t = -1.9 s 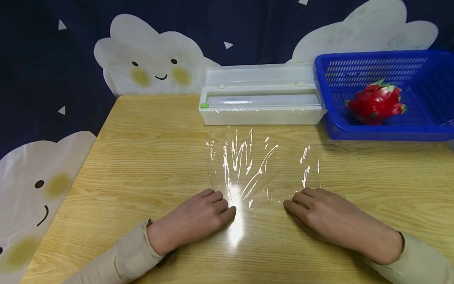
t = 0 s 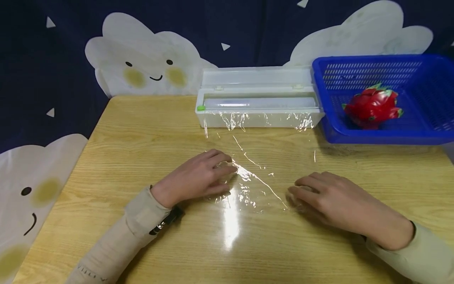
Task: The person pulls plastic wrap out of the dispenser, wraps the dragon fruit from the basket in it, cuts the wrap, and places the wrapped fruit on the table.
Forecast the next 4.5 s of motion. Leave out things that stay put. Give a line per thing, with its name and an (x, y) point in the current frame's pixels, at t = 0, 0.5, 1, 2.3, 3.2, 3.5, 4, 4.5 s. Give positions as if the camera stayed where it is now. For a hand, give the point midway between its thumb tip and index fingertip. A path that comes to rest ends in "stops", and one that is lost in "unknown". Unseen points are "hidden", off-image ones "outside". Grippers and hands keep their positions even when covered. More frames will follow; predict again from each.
right hand: (295, 196) (305, 178) (322, 156) (359, 125) (381, 102) (382, 95) (384, 85) (379, 87)

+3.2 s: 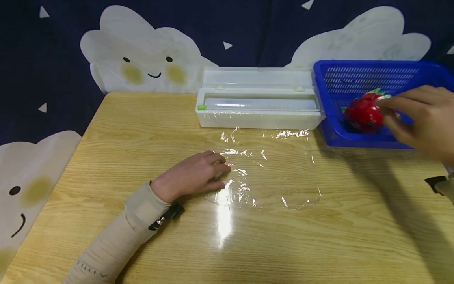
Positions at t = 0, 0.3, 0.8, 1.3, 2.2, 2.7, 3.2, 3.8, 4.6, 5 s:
right hand: (384, 107) (385, 100) (385, 90) (380, 92) (390, 85) (387, 89) (383, 94) (380, 101) unknown

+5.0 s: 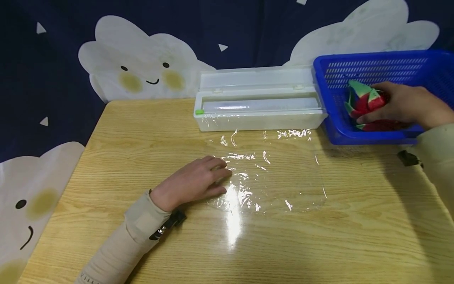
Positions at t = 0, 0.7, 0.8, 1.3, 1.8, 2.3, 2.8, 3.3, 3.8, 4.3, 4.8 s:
red dragon fruit with green tips: (374, 106) (374, 106) (376, 105) (387, 99) (396, 94) (395, 92) (393, 92) (386, 94) (377, 100) (361, 111) (345, 120)
right hand: (371, 101) (374, 100) (376, 99) (385, 92) (395, 87) (394, 88) (391, 89) (383, 94) (378, 102) (362, 115) (347, 126)

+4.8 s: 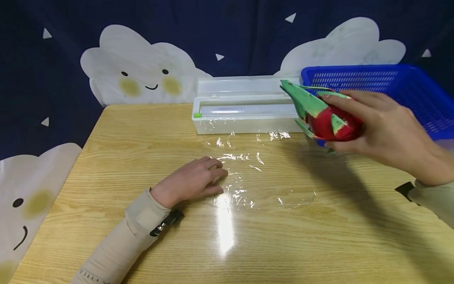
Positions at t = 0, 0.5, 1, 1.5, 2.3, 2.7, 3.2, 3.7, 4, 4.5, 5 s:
red dragon fruit with green tips: (328, 121) (315, 126) (301, 131) (289, 135) (276, 145) (272, 149) (267, 153) (264, 156) (263, 156) (258, 158) (255, 156)
right hand: (330, 127) (312, 132) (301, 135) (289, 139) (276, 152) (271, 157) (267, 161) (264, 165) (263, 165) (257, 166) (254, 165)

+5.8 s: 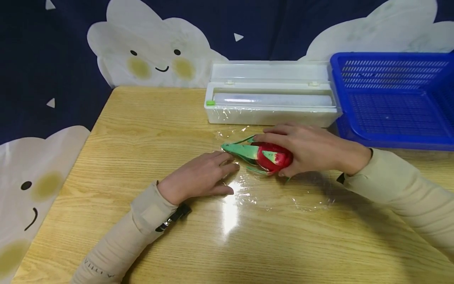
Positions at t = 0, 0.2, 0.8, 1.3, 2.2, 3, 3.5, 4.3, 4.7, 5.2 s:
left hand: (239, 180) (238, 181) (238, 181) (238, 182) (239, 181) (238, 181) (236, 187) (224, 205) (224, 199) (222, 195)
right hand: (267, 159) (267, 160) (270, 151) (282, 144) (300, 158) (313, 167) (309, 189) (315, 214) (323, 215) (327, 210)

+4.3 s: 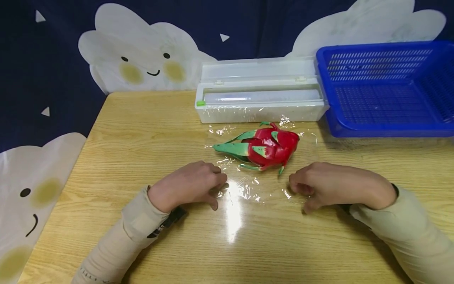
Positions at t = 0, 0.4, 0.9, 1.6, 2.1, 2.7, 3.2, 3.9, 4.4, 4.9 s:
clear plastic wrap sheet: (263, 159) (263, 158) (263, 157) (263, 156) (263, 154) (263, 150) (263, 146) stops
left hand: (217, 202) (217, 196) (215, 192) (215, 186) (214, 189) (206, 180) (204, 170) (210, 168) (215, 165) (216, 160)
right hand: (305, 205) (313, 206) (317, 201) (316, 196) (315, 191) (321, 178) (322, 171) (323, 166) (316, 162) (315, 156)

